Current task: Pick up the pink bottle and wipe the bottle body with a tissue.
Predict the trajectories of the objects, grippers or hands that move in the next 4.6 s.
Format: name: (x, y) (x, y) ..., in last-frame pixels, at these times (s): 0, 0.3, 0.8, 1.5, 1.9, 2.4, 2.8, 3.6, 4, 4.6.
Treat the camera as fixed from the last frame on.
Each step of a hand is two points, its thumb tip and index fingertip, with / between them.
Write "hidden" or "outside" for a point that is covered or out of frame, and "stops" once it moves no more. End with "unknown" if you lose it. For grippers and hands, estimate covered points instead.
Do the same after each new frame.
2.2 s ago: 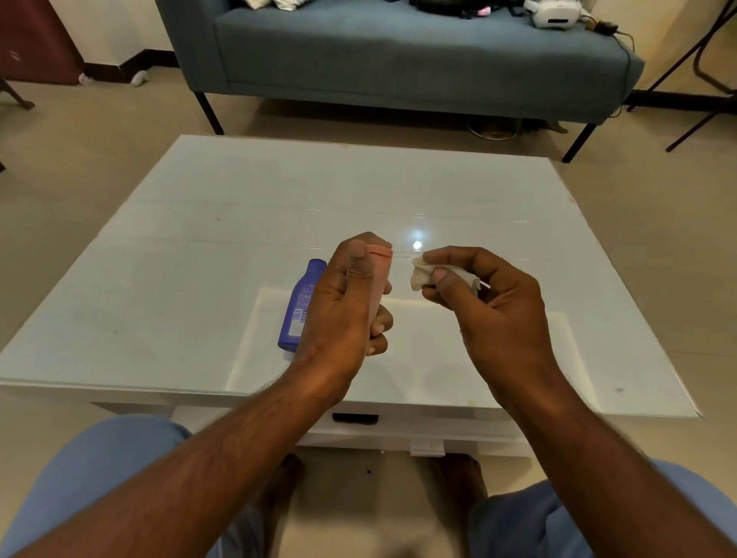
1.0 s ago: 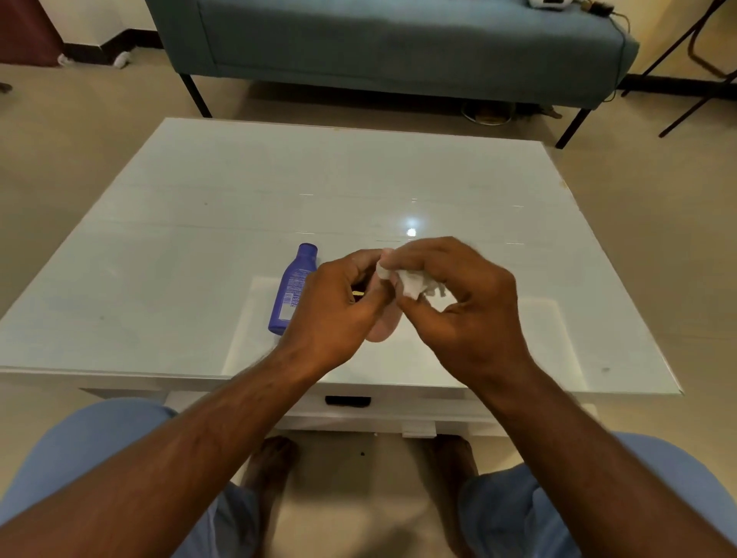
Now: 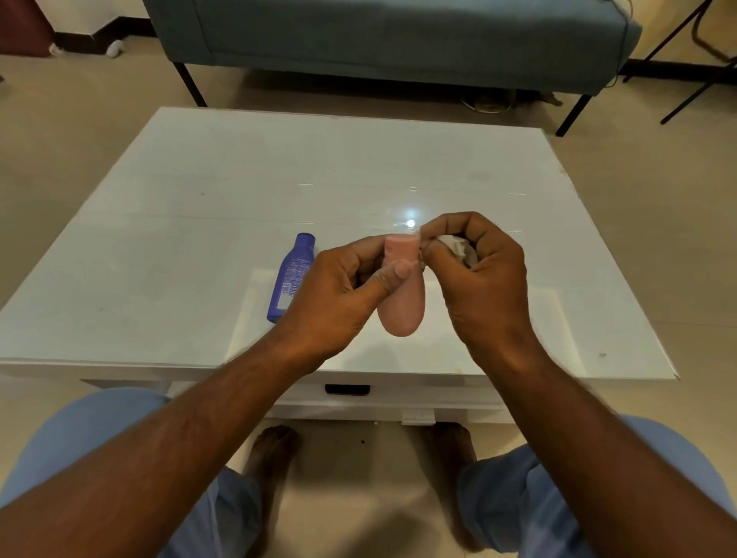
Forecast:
pink bottle: (402, 288) (401, 288) (397, 288) (389, 288) (393, 287) (378, 276) (388, 286) (400, 268) (394, 275) (388, 280)
white tissue: (454, 250) (454, 249) (452, 252) (422, 250) (424, 253) (428, 262) (405, 243) (396, 244) (436, 256) (429, 245)
left hand: (404, 262)/(407, 233) (402, 263)/(405, 234) (401, 263)/(406, 232) (395, 259)/(396, 230) (404, 281)/(400, 245) (398, 279)/(385, 234) (391, 261)/(396, 253) (407, 264)/(416, 277) (411, 287)/(385, 272) (405, 270)/(389, 254)
right hand: (431, 241)/(426, 232) (429, 243)/(426, 234) (421, 244)/(424, 237) (397, 257)/(402, 228) (397, 265)/(402, 238) (394, 256)/(398, 249) (414, 248)/(412, 239) (413, 241)/(409, 232) (413, 256)/(416, 251) (418, 246)/(415, 229)

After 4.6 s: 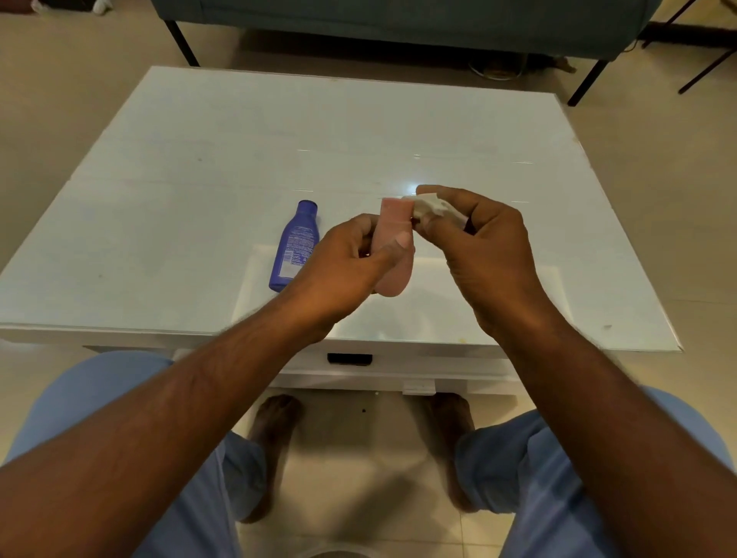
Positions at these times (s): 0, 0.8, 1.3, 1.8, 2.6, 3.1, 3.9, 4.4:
pink bottle: (393, 246) (397, 247) (377, 231) (379, 232) (384, 236) (394, 241) (363, 218) (376, 223)
white tissue: (436, 209) (424, 214) (423, 206) (421, 211) (430, 214) (424, 216) (395, 258) (403, 242)
left hand: (411, 235)/(394, 220) (398, 222)/(404, 226) (371, 203)/(372, 219) (372, 205)/(369, 217) (379, 211)/(369, 218) (390, 216)/(389, 218) (362, 190)/(366, 207) (372, 198)/(384, 209)
right hand: (425, 210)/(422, 193) (425, 212)/(421, 200) (436, 204)/(417, 210) (419, 225)/(424, 196) (443, 208)/(423, 199) (419, 217)/(427, 197) (392, 254)/(396, 248) (402, 234)/(407, 231)

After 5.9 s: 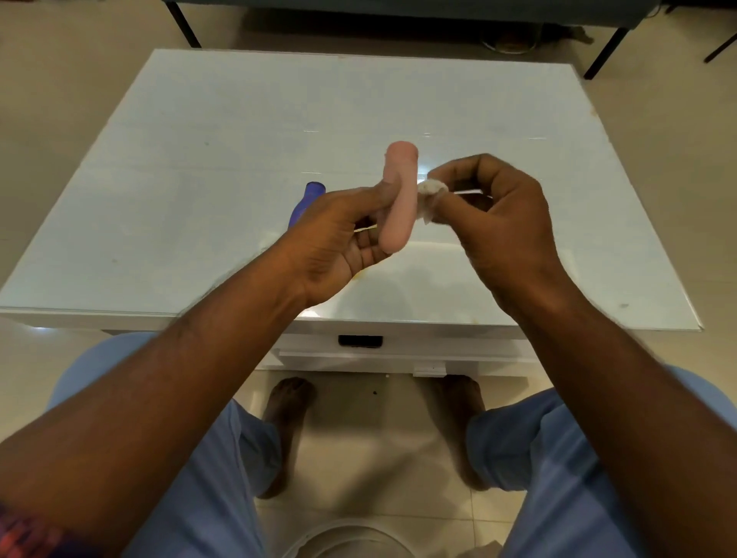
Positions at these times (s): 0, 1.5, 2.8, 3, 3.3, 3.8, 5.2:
pink bottle: (398, 198) (379, 194) (399, 207) (401, 223) (409, 233) (405, 221) (408, 230)
white tissue: (430, 196) (419, 193) (449, 170) (423, 185) (426, 191) (445, 190) (442, 197)
left hand: (392, 188)/(393, 193) (376, 183)/(381, 189) (408, 216)/(408, 184) (413, 234)/(413, 204) (419, 241)/(413, 213) (413, 229)/(413, 207) (411, 241)/(408, 215)
right hand: (431, 187)/(434, 181) (427, 200)/(429, 197) (466, 170)/(462, 164) (441, 185)/(431, 178) (442, 190)/(428, 185) (456, 177)/(441, 177) (446, 192)/(428, 184)

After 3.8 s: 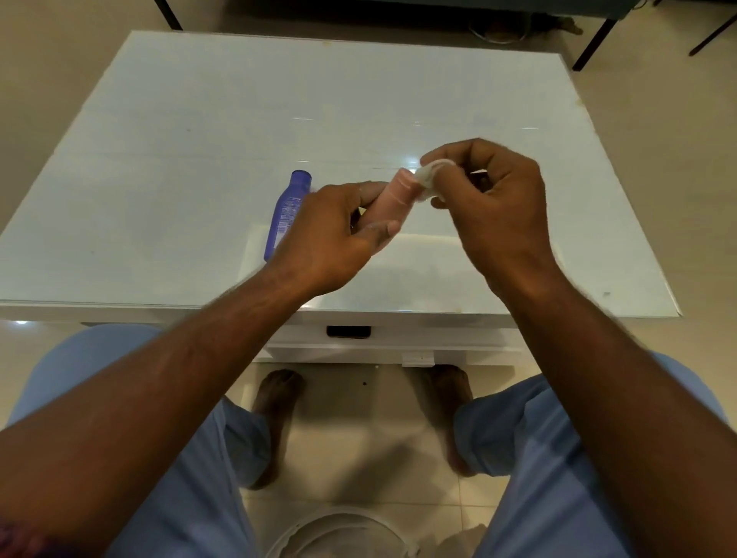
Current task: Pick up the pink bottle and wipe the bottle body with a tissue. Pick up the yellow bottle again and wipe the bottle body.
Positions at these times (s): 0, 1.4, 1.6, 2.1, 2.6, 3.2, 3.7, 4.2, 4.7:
pink bottle: (389, 207) (398, 220) (400, 221) (402, 216) (366, 189) (402, 213) stops
white tissue: (430, 176) (427, 183) (420, 183) (422, 187) (399, 260) (410, 264) (420, 242) (406, 229) (419, 171)
yellow bottle with white cap: hidden hidden hidden hidden hidden (347, 227) (358, 210) (385, 219) (361, 209)
left hand: (398, 216)/(399, 194) (396, 229)/(394, 202) (394, 230)/(393, 201) (396, 225)/(395, 200) (384, 210)/(385, 205) (352, 227)/(326, 206) (355, 215)/(338, 200) (353, 173)/(375, 161) (394, 206)/(391, 188)
right hand: (441, 163)/(426, 163) (431, 178)/(413, 170) (426, 181)/(408, 171) (430, 183)/(413, 175) (403, 246)/(388, 245) (416, 252)/(408, 252) (427, 225)/(413, 222) (404, 221)/(378, 218) (424, 179)/(427, 157)

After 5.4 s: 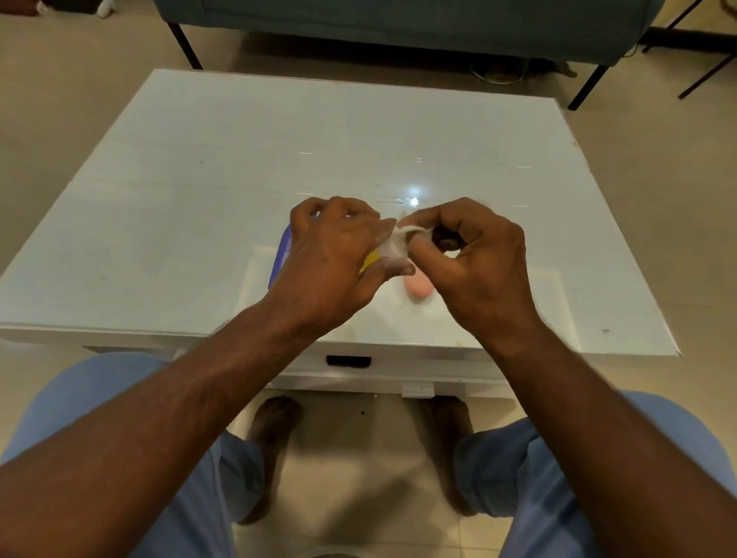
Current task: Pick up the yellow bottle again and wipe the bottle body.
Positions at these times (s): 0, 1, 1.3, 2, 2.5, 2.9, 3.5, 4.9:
white tissue: (402, 238) (411, 236) (416, 236) (389, 245) (397, 221) (387, 240) (400, 217) (398, 252)
yellow bottle with white cap: (375, 257) (371, 250) (371, 246) (341, 250) (356, 249) (350, 253) (384, 259) (358, 237)
left hand: (407, 257)/(392, 233) (404, 245)/(392, 217) (408, 248)/(391, 217) (398, 246)/(387, 215) (404, 237)/(389, 211) (401, 249)/(389, 223) (371, 214)/(387, 219) (356, 213)/(376, 216)
right hand: (417, 234)/(409, 227) (408, 236)/(412, 234) (412, 236)/(414, 234) (395, 243)/(388, 234) (409, 226)/(401, 222) (401, 242)/(396, 235) (411, 220)/(409, 206) (405, 252)/(402, 245)

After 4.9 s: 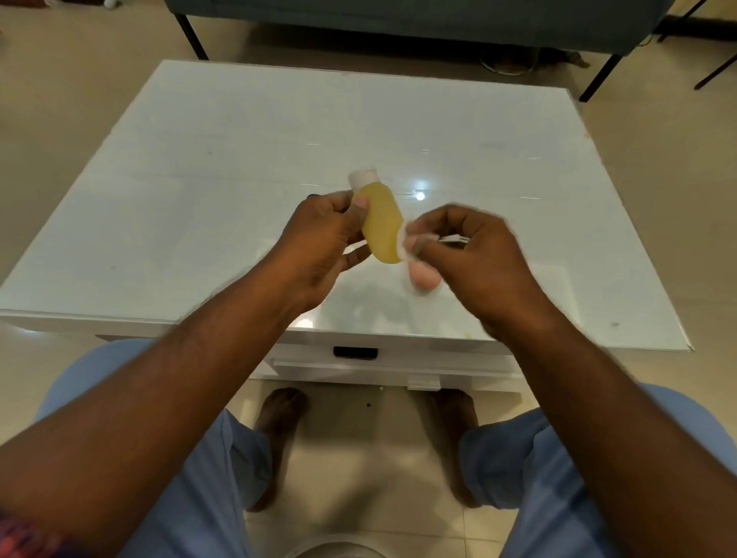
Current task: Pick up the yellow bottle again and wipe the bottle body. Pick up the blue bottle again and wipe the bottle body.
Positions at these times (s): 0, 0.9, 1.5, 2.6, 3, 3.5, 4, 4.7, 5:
white tissue: (408, 243) (407, 280) (410, 257) (469, 186) (436, 192) (403, 225) (405, 204) (401, 216) (411, 208)
yellow bottle with white cap: (378, 217) (378, 251) (377, 265) stops
blue lotion bottle: (291, 235) (291, 235) (321, 239) (391, 202) (385, 199) (352, 190) (335, 171) (343, 167) (382, 172)
left hand: (366, 203)/(386, 206) (379, 260)/(366, 224) (332, 253)/(298, 229) (388, 230)/(382, 193) (391, 210)/(395, 196) (361, 189)/(366, 187) (348, 172)/(350, 170) (357, 176)/(356, 169) (389, 194)/(388, 183)
right hand: (415, 242)/(412, 235) (411, 268)/(402, 260) (416, 252)/(404, 242) (480, 175)/(478, 168) (444, 188)/(443, 181) (409, 225)/(409, 215) (415, 205)/(416, 197) (413, 208)/(415, 201) (423, 207)/(424, 195)

